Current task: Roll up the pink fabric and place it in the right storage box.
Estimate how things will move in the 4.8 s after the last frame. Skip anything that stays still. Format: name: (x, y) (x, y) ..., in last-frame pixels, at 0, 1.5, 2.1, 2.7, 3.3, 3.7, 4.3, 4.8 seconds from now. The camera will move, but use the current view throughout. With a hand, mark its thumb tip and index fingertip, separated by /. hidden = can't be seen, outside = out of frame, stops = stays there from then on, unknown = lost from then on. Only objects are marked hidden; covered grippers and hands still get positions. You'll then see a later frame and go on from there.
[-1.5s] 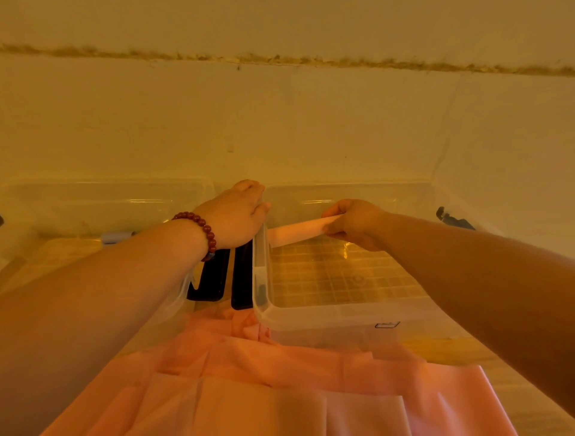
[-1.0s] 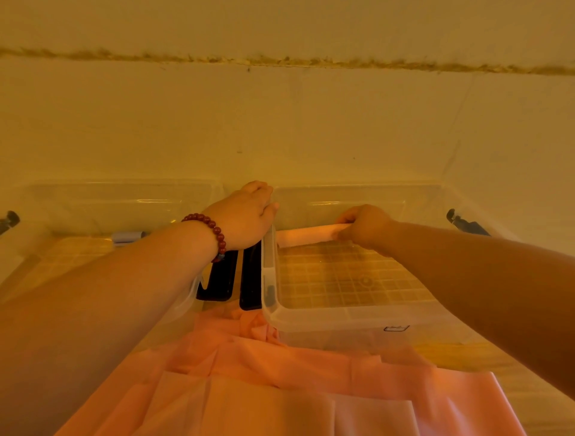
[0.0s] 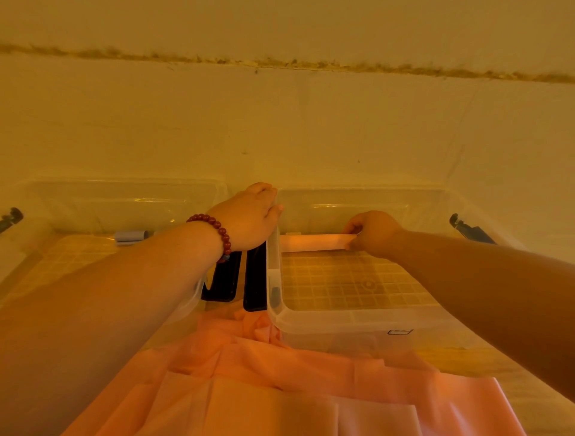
long pink fabric strip: (287, 411) (287, 411) (287, 411) (287, 411) (287, 411) (290, 405) (303, 398) (293, 406)
left hand: (282, 204)/(276, 186) (281, 204)/(277, 185) (281, 193)/(278, 173) (299, 284)/(303, 256) (299, 431)/(296, 372) (286, 423)/(286, 402) (304, 394)/(311, 382) (326, 395)/(340, 416)
right hand: (347, 243)/(344, 232) (342, 232)/(350, 225) (322, 202)/(325, 182) (330, 285)/(330, 255) outside/(338, 388) (336, 431)/(335, 416) (366, 391)/(362, 397) outside/(301, 399)

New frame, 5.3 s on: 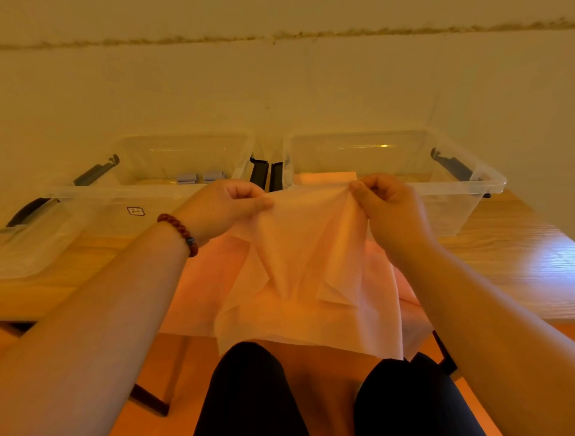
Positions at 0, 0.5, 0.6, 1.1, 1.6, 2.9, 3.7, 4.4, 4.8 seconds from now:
long pink fabric strip: (307, 265) (304, 268) (302, 265) (322, 256) (331, 242) (333, 264) (326, 252) (314, 261) (307, 266)
left hand: (274, 195)/(275, 205) (307, 176)/(310, 187) (299, 186)/(299, 191) (316, 177)/(326, 184) (311, 141)/(307, 128) (320, 174)/(322, 164) (333, 174)/(323, 173) (286, 166)/(282, 167) (298, 204)/(299, 205)
right hand: (353, 180)/(350, 196) (299, 187)/(294, 194) (307, 181)/(309, 200) (359, 141)/(350, 153) (383, 138)/(381, 148) (373, 187)/(386, 191) (391, 131)/(375, 152) (386, 172)/(401, 180) (355, 206)/(352, 212)

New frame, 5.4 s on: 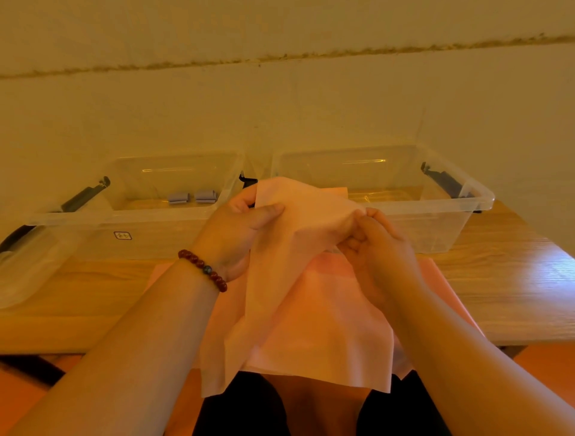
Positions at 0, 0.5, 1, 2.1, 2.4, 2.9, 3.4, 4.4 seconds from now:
long pink fabric strip: (283, 270) (304, 267) (312, 271) (329, 270) (328, 287) (318, 286) (321, 267) (305, 277)
left hand: (283, 201)/(287, 185) (290, 185)/(288, 177) (287, 192)/(274, 170) (280, 177)/(275, 155) (276, 186)/(267, 176) (281, 215)/(290, 218) (285, 166)/(280, 178) (304, 221)/(311, 217)
right hand: (350, 213)/(345, 216) (365, 166)/(359, 173) (369, 181)/(369, 172) (362, 172)/(369, 150) (372, 185)/(387, 178) (349, 229)/(350, 241) (363, 183)/(372, 157) (375, 182)/(374, 203)

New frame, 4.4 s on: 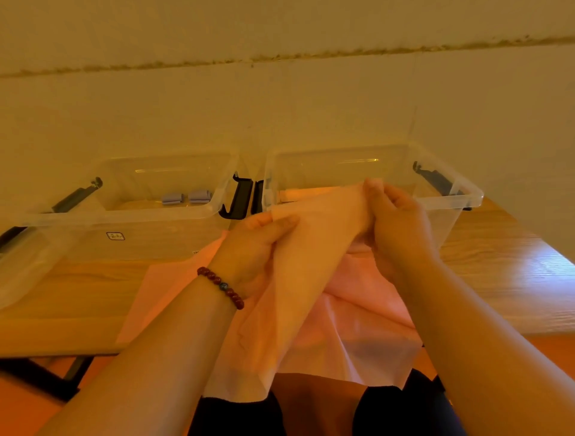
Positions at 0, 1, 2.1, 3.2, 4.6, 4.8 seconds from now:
long pink fabric strip: (298, 274) (302, 259) (292, 261) (308, 283) (312, 291) (309, 294)
left hand: (297, 219)/(304, 215) (311, 210)/(311, 211) (300, 200)/(303, 180) (283, 193)/(265, 198) (290, 222)/(281, 229) (287, 225)/(292, 232)
right hand: (367, 180)/(365, 201) (369, 149)/(362, 134) (350, 197)/(323, 206) (362, 187)/(379, 191) (347, 220)/(359, 223) (347, 221)/(349, 234)

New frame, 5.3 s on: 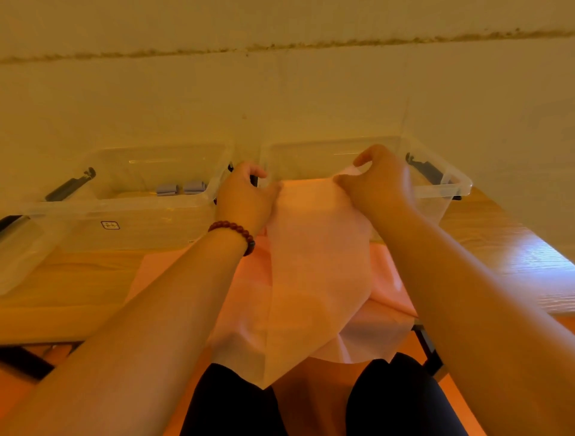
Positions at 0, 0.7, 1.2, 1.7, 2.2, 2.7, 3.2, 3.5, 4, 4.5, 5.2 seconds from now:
long pink fabric strip: (314, 265) (303, 268) (304, 258) (301, 266) (303, 254) (311, 244) (309, 253) (302, 249) (312, 235) (309, 243) (319, 233)
left hand: (280, 175)/(266, 172) (280, 199)/(282, 202) (286, 179)/(262, 183) (293, 228)/(291, 225) (279, 187)/(295, 186) (280, 192)/(274, 174) (278, 203)/(273, 219) (276, 203)/(278, 218) (275, 207)/(256, 204) (270, 240)/(273, 241) (295, 264)/(293, 247)
right hand: (338, 170)/(355, 157) (343, 190)/(345, 205) (345, 175)/(366, 172) (338, 221)/(341, 218) (333, 205)/(331, 203) (341, 192)/(342, 171) (352, 199)/(371, 192) (342, 204)/(340, 213) (346, 200)/(371, 192) (340, 239)/(339, 244) (353, 247)/(367, 228)

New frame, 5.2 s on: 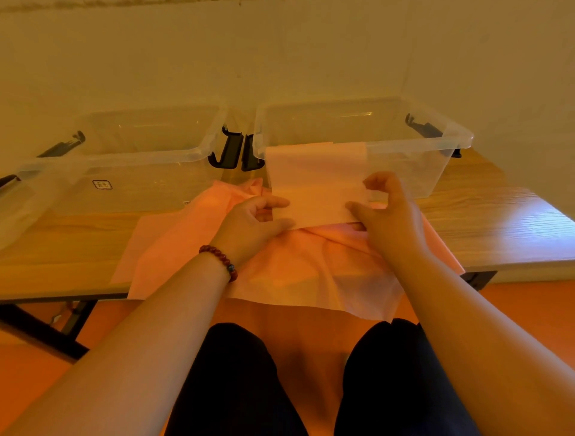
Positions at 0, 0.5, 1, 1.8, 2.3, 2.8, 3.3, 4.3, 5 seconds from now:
left hand: (293, 218)/(291, 200) (286, 217)/(290, 211) (282, 210)/(288, 210) (284, 208)/(286, 198) (274, 210)/(274, 209) (270, 208)/(265, 200) (269, 208)/(276, 208) (270, 204)/(279, 205) (275, 202)/(281, 205)
right hand: (351, 200)/(366, 179) (352, 204)/(347, 198) (347, 206)/(343, 205) (352, 198)/(357, 200) (353, 202)/(350, 206) (353, 197)/(364, 197) (359, 206)/(357, 204) (364, 193)/(364, 198) (364, 196)/(363, 204)

